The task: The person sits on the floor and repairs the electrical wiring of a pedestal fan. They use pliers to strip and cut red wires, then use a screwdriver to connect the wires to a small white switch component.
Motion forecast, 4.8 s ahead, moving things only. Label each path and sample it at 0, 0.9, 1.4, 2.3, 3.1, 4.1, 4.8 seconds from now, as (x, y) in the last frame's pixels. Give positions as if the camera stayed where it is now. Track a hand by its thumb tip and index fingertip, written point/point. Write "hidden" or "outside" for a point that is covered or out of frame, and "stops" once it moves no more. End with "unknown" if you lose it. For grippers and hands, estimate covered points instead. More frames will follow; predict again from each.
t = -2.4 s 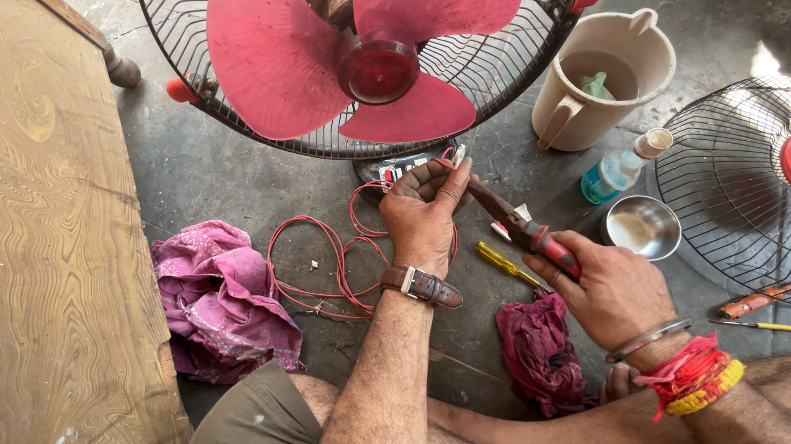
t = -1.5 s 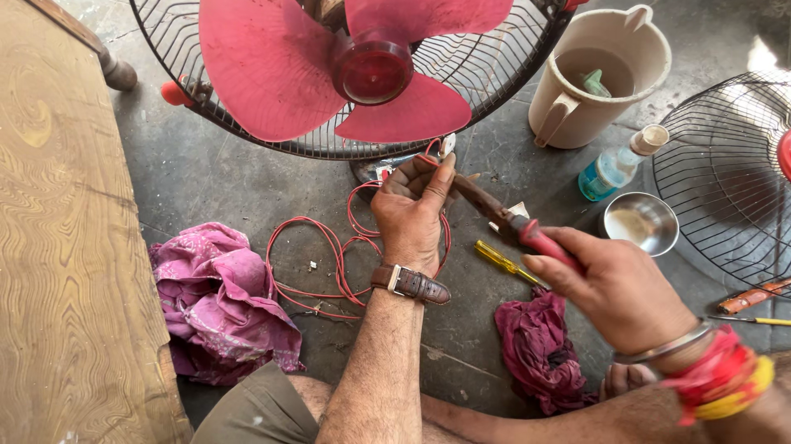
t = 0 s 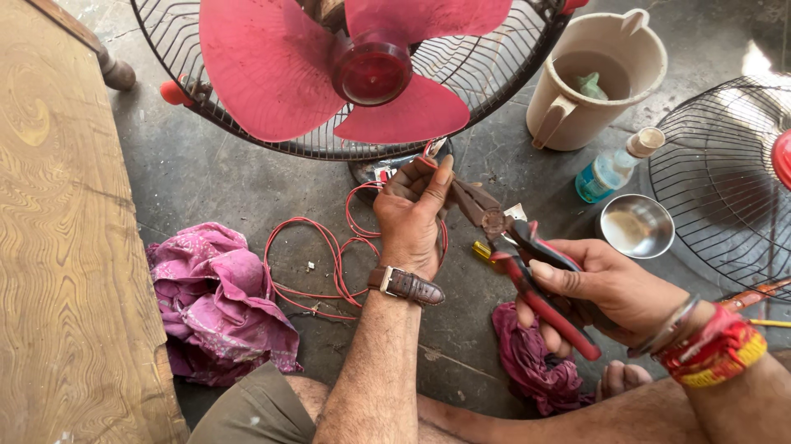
red and black pliers: (514, 249) (486, 281) (494, 282) (494, 282) (494, 282) (481, 276) (513, 258)
small white electrical plug: (436, 147) (437, 159) (442, 161) (443, 164) (440, 160) (444, 154) (429, 154)
left hand: (446, 169)/(435, 166) (467, 178)/(453, 178) (477, 184)/(463, 183) (476, 181)/(460, 181) (479, 181)/(465, 182) (477, 186)/(467, 188) (454, 181)/(444, 186)
right hand: (536, 272)/(521, 285) (494, 273)/(508, 248) (492, 198)/(495, 190) (504, 175)/(489, 199) (493, 185)/(485, 190) (489, 312)/(498, 264) (500, 314)/(496, 280)

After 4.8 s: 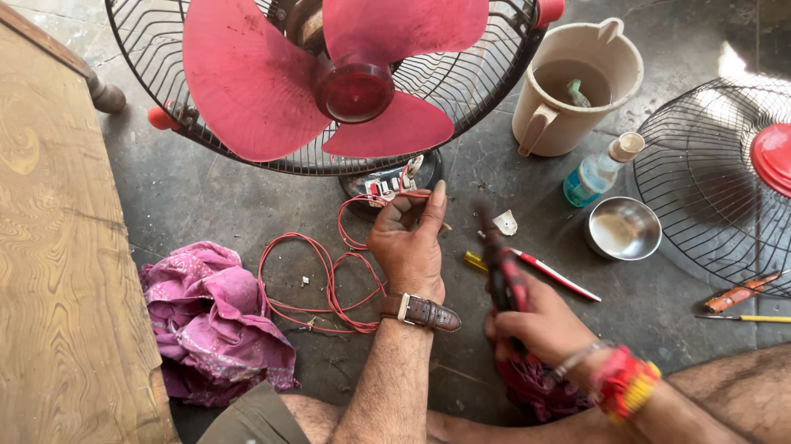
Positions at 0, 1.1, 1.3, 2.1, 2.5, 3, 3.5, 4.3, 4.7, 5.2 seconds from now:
red and black pliers: (502, 265) (476, 263) (474, 264) (476, 261) (474, 261) (473, 261) (471, 261) (480, 287) (496, 288) (496, 288)
left hand: (440, 191)/(430, 196) (428, 191)/(424, 198) (428, 191)/(424, 199) (432, 189)/(427, 197) (427, 189)/(421, 196) (428, 189)/(425, 198) (427, 190)/(424, 198) (437, 189)/(430, 197) (460, 197)/(448, 200) (486, 226)/(485, 227)
right hand: (492, 321)/(488, 287) (488, 314)/(487, 260) (486, 311)/(487, 261) (480, 306)/(485, 269) (478, 310)/(479, 266) (471, 304)/(475, 267) (474, 302)/(481, 270) (488, 311)/(505, 262) (489, 234)/(488, 217) (460, 213)/(464, 217)

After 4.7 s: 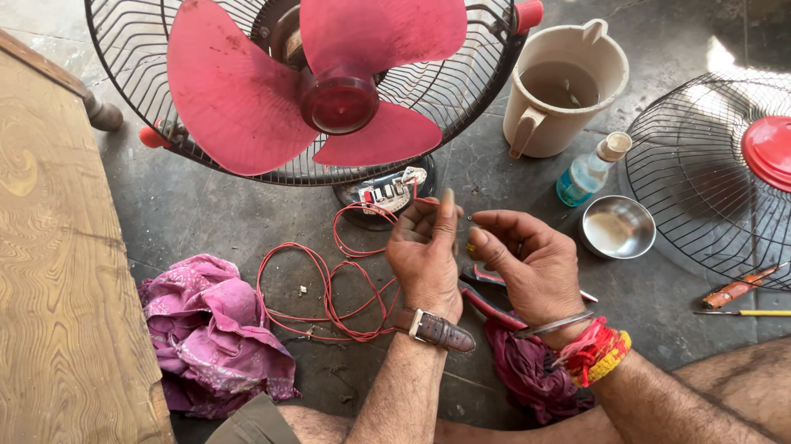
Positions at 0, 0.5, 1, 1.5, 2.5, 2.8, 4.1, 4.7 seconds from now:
red wire: (329, 284) (331, 280) (324, 278) (327, 279) (329, 275) (333, 260) (341, 258) (340, 262)
small white electrical plug: (414, 176) (418, 176) (456, 200) (451, 205) (450, 183) (462, 188) (460, 211) (462, 211)
left hand: (450, 200)/(439, 204) (478, 229)/(478, 230) (414, 214)/(426, 227) (441, 196)/(457, 201) (434, 173)/(443, 164) (450, 182)/(455, 175) (444, 185)/(450, 191) (451, 189)/(456, 189)
right hand: (480, 237)/(479, 220) (452, 216)/(456, 220) (464, 243)/(464, 238) (459, 296)/(455, 286) (503, 198)/(490, 201) (504, 196)/(495, 170) (476, 214)/(477, 203) (478, 211)/(478, 199)

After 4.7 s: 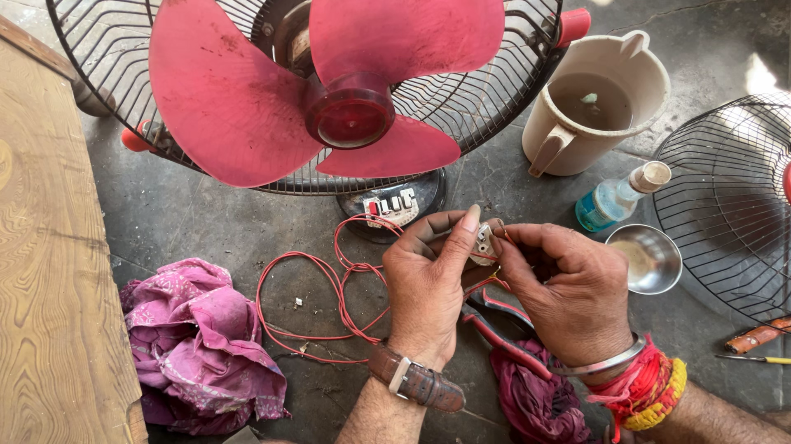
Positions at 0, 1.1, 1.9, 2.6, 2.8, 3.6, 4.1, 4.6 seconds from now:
left hand: (472, 218)/(476, 216) (459, 215)/(462, 226) (447, 217)/(453, 220) (450, 217)/(453, 220) (451, 218)/(455, 223) (457, 220)/(459, 225) (464, 223)/(469, 223) (456, 223)/(471, 220)

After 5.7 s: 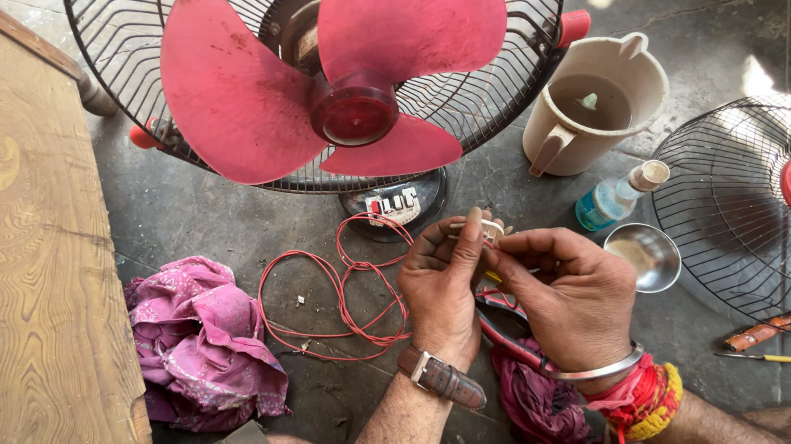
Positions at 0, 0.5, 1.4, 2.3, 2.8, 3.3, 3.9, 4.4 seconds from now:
yellow screwdriver: (493, 276) (493, 276) (493, 276) (494, 265) (504, 262) (561, 266) (543, 262) (533, 264)
small white electrical plug: (489, 232) (480, 232) (490, 239) (472, 234) (471, 239) (471, 232) stops
left hand: (474, 225)/(470, 220) (455, 223)/(460, 219) (469, 223)/(474, 220) (454, 212)/(462, 209) (455, 216)/(463, 214) (454, 213)/(456, 213) (454, 208)/(453, 203) (455, 209)/(451, 206)
right hand: (494, 254)/(501, 242) (555, 208)/(560, 188) (497, 255)/(491, 228) (501, 285)/(511, 272) (519, 270)/(518, 226) (555, 274)/(575, 245) (547, 267)/(555, 245) (540, 268)/(551, 249)

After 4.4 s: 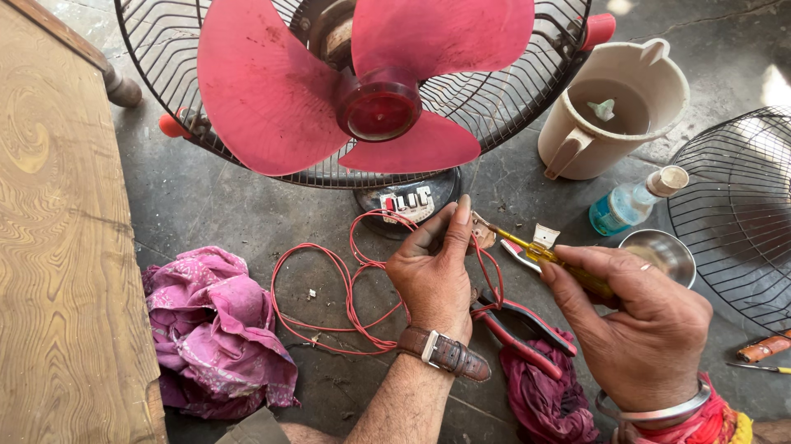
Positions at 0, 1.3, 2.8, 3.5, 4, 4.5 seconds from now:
yellow screwdriver: (549, 258) (538, 259) (533, 266) (528, 260) (526, 258) (514, 245)
right hand: (549, 268)/(562, 249) (545, 271)/(556, 255) (523, 280)/(540, 257) (527, 273)/(540, 252) (510, 264)/(534, 240) (518, 256)/(526, 247)

